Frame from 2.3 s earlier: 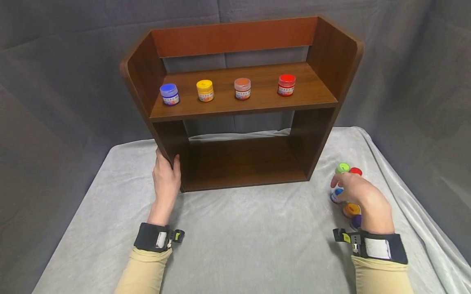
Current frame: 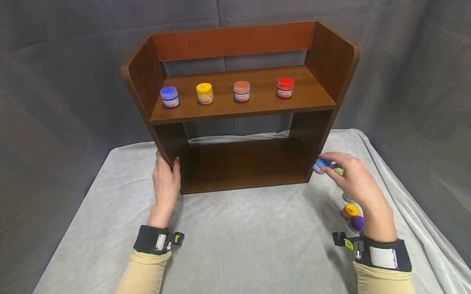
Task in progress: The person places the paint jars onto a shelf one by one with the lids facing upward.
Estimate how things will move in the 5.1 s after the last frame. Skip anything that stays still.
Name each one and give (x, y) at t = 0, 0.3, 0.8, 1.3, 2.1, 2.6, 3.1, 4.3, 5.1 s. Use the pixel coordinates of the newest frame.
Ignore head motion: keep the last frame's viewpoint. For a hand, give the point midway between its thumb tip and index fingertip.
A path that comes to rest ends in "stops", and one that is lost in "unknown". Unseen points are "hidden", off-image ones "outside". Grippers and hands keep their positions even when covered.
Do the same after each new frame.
light blue paint jar: (322, 166) (322, 162) (317, 156) (316, 148) (322, 113) (323, 99) (318, 93) (316, 87) (314, 87)
right hand: (317, 163) (316, 160) (313, 155) (314, 148) (318, 114) (319, 100) (315, 94) (314, 86) (313, 84)

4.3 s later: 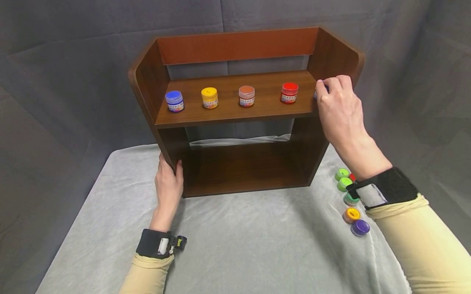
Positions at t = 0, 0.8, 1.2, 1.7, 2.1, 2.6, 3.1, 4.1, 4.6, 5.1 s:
right hand: (317, 91) (316, 89) (315, 90) (314, 91) (315, 93) (332, 107) (338, 149) (337, 203) (339, 208) (341, 209)

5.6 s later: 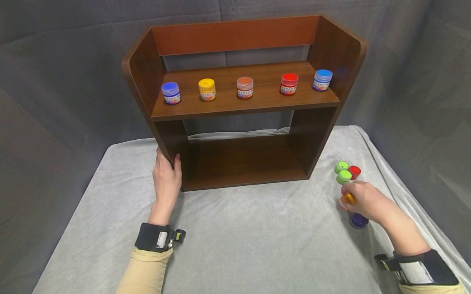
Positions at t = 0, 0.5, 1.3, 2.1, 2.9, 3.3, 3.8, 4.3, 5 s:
orange paint jar: (348, 199) (339, 189) (317, 176) (300, 161) hidden hidden hidden hidden hidden
right hand: (337, 198) (331, 189) (311, 176) (298, 162) (290, 155) stops

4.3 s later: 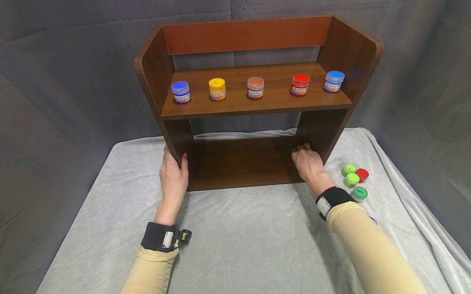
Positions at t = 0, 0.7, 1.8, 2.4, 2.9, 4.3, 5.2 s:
dark purple paint jar: (372, 221) (372, 221) hidden hidden hidden (365, 222) (340, 201)
right hand: (297, 155) (296, 156) (296, 155) (295, 150) (303, 159) (352, 217) (336, 200)

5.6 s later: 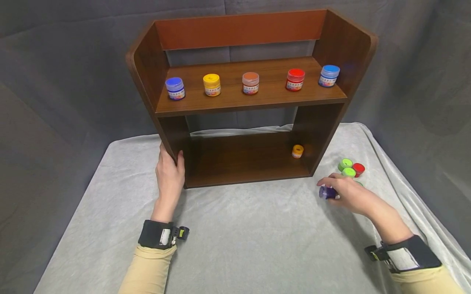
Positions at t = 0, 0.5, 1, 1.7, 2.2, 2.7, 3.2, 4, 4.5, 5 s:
dark purple paint jar: (327, 193) (321, 190) (318, 191) (314, 192) (313, 192) (314, 190) (310, 181) (297, 173) (290, 169) (283, 163)
right hand: (320, 191) (316, 190) (314, 188) (311, 184) (308, 187) (309, 186) (304, 179) (293, 171) (287, 166) (281, 161)

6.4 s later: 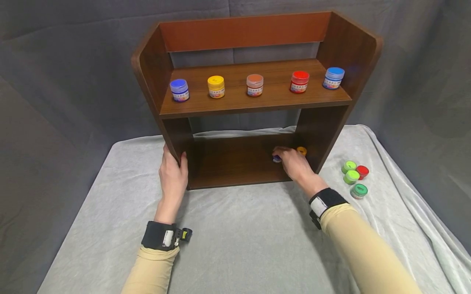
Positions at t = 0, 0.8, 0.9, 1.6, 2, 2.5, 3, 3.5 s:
right hand: (276, 155) (274, 154) (274, 154) (275, 153) (274, 153) (274, 157) (286, 158) (307, 162)

